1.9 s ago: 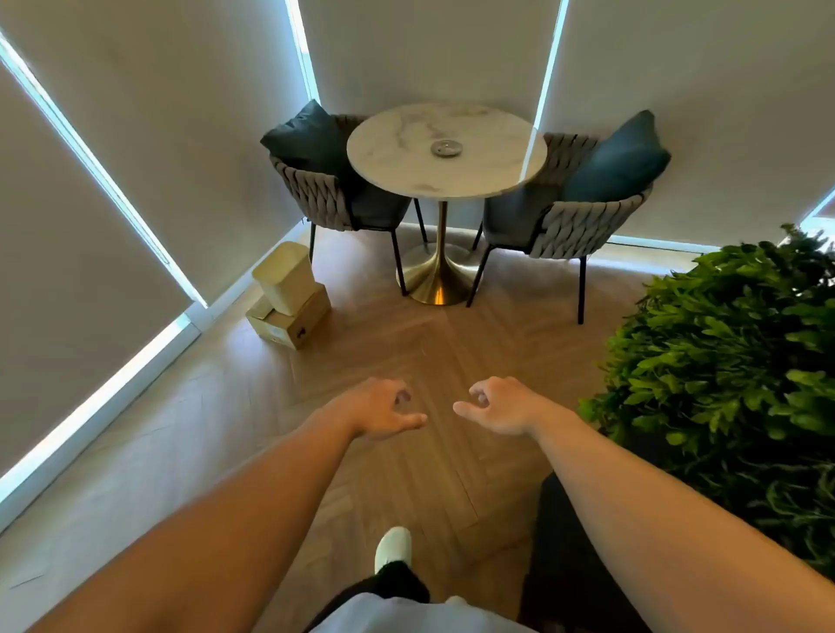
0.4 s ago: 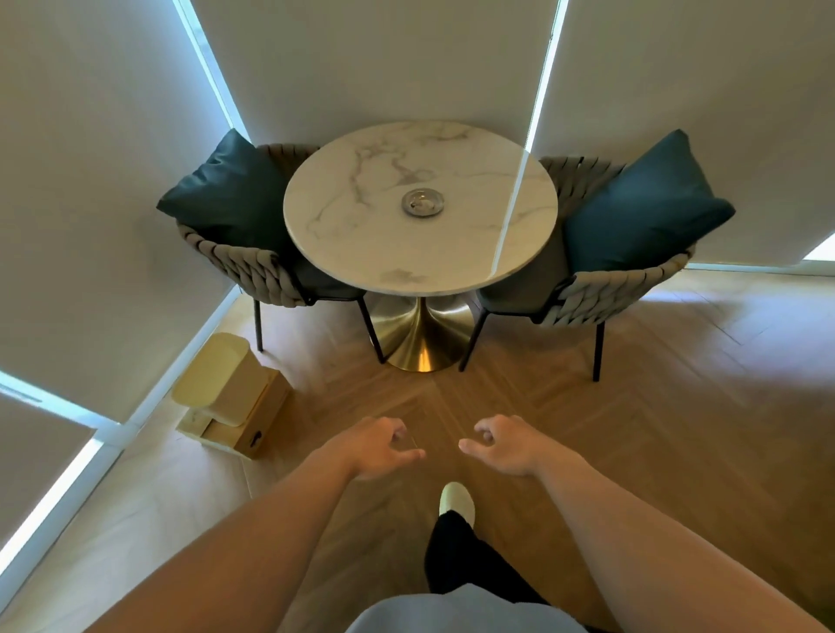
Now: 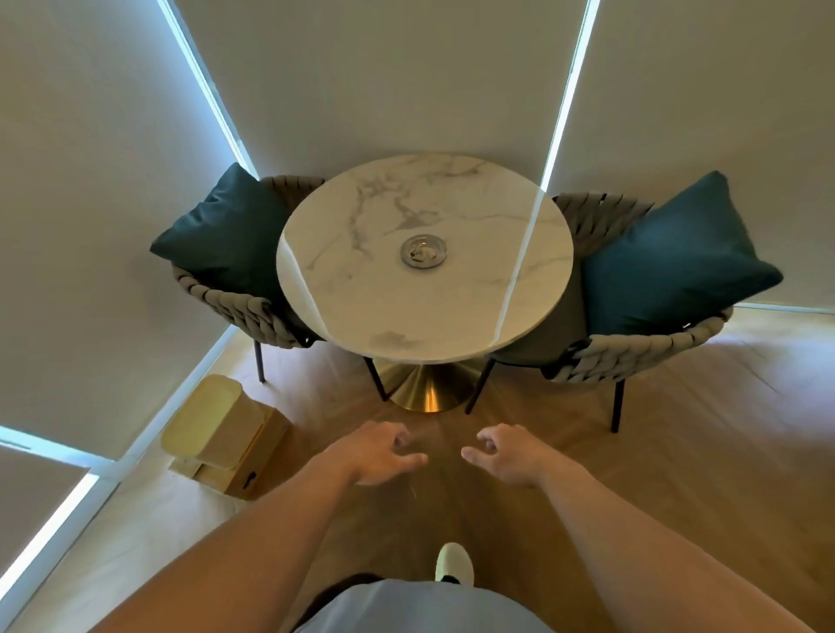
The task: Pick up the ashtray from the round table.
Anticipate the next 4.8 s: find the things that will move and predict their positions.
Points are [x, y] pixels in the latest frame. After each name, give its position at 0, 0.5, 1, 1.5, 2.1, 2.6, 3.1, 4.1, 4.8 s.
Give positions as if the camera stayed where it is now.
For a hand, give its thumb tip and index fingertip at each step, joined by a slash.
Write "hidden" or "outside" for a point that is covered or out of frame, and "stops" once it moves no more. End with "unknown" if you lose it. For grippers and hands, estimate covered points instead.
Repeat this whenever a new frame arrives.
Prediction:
left hand: [426, 455]/[411, 435] [421, 353]/[407, 349] [401, 279]/[392, 274] [405, 269]/[393, 249] [412, 271]/[399, 242] [419, 267]/[407, 246] [420, 264]/[407, 247] [418, 278]/[403, 252] [420, 288]/[401, 262]
right hand: [461, 451]/[478, 432] [454, 350]/[470, 349] [429, 279]/[446, 281] [431, 265]/[445, 252] [426, 272]/[443, 241] [425, 270]/[443, 240] [423, 268]/[442, 238] [426, 277]/[440, 245] [428, 288]/[438, 254]

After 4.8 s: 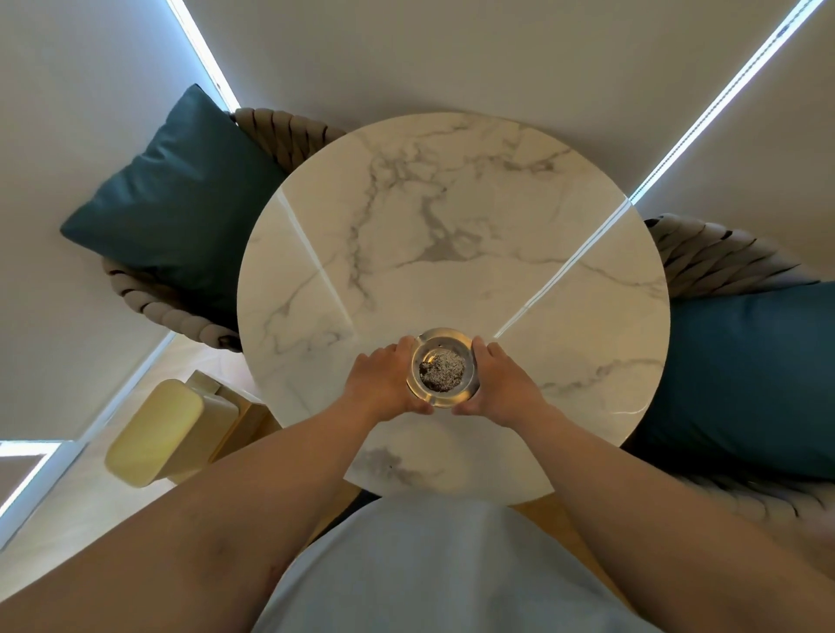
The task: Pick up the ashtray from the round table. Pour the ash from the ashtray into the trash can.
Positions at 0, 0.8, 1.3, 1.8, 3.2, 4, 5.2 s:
round metal ashtray: [442, 367] [389, 395] [259, 430] [77, 497] [59, 443] [135, 424] [133, 418]
left hand: [436, 409]/[415, 349] [398, 438]/[360, 388] [279, 469]/[239, 420] [109, 532]/[53, 488] [76, 476]/[32, 445] [133, 454]/[91, 443] [160, 454]/[112, 445]
right hand: [447, 412]/[473, 342] [410, 439]/[412, 355] [290, 467]/[286, 383] [126, 518]/[108, 447] [103, 417]/[102, 416] [157, 407]/[157, 406] [160, 406]/[148, 404]

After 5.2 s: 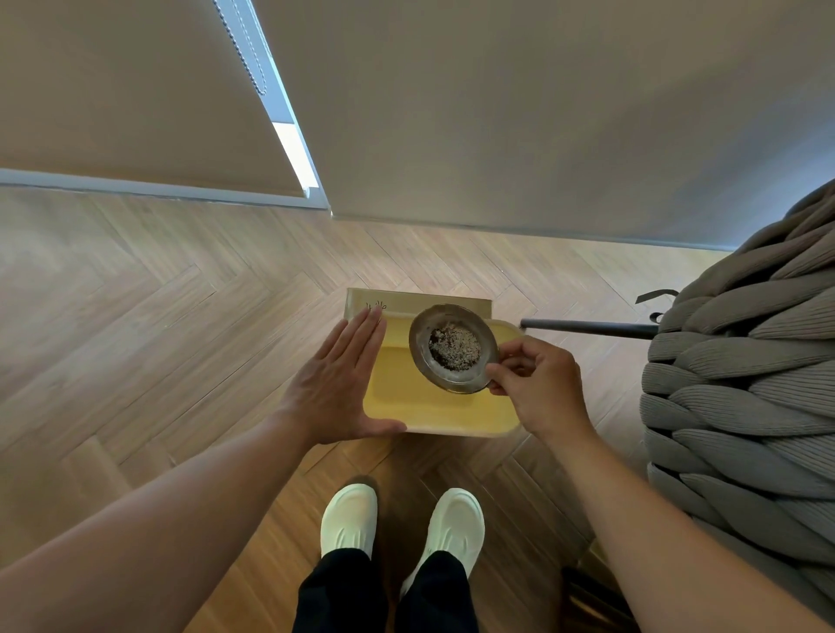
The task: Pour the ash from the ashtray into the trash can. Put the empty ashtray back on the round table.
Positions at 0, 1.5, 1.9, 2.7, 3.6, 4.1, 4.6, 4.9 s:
round metal ashtray: [454, 348] [445, 373] [452, 377] [458, 363] [441, 376] [442, 377] [446, 381] [452, 392]
left hand: [409, 425]/[380, 320] [409, 429]/[379, 323] [410, 426]/[378, 322] [419, 418]/[399, 322] [428, 429]/[408, 336] [428, 428]/[412, 335] [433, 438]/[419, 333] [436, 462]/[422, 331]
right hand: [487, 369]/[492, 358] [489, 399]/[486, 392] [495, 402]/[493, 393] [490, 390]/[496, 382] [475, 403]/[484, 374] [462, 426]/[467, 353] [466, 427]/[477, 360] [475, 447]/[489, 370]

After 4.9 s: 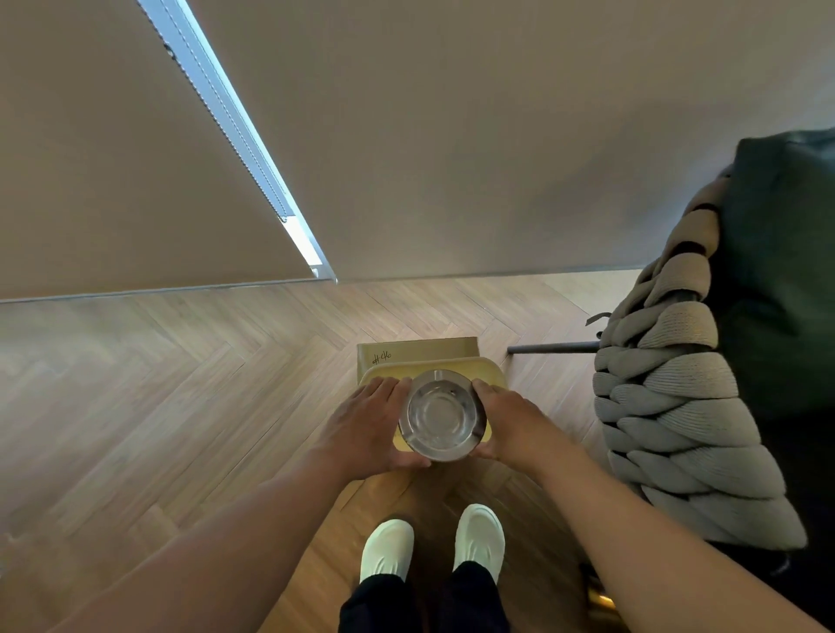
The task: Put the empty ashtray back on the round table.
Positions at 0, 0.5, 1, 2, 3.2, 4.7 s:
round metal ashtray: [442, 415] [428, 458] outside outside hidden outside
left hand: [437, 463]/[417, 376] [416, 543]/[393, 405] outside/[345, 553] outside unknown
right hand: [464, 451]/[467, 396] [460, 518]/[470, 442] outside/[494, 607] outside unknown

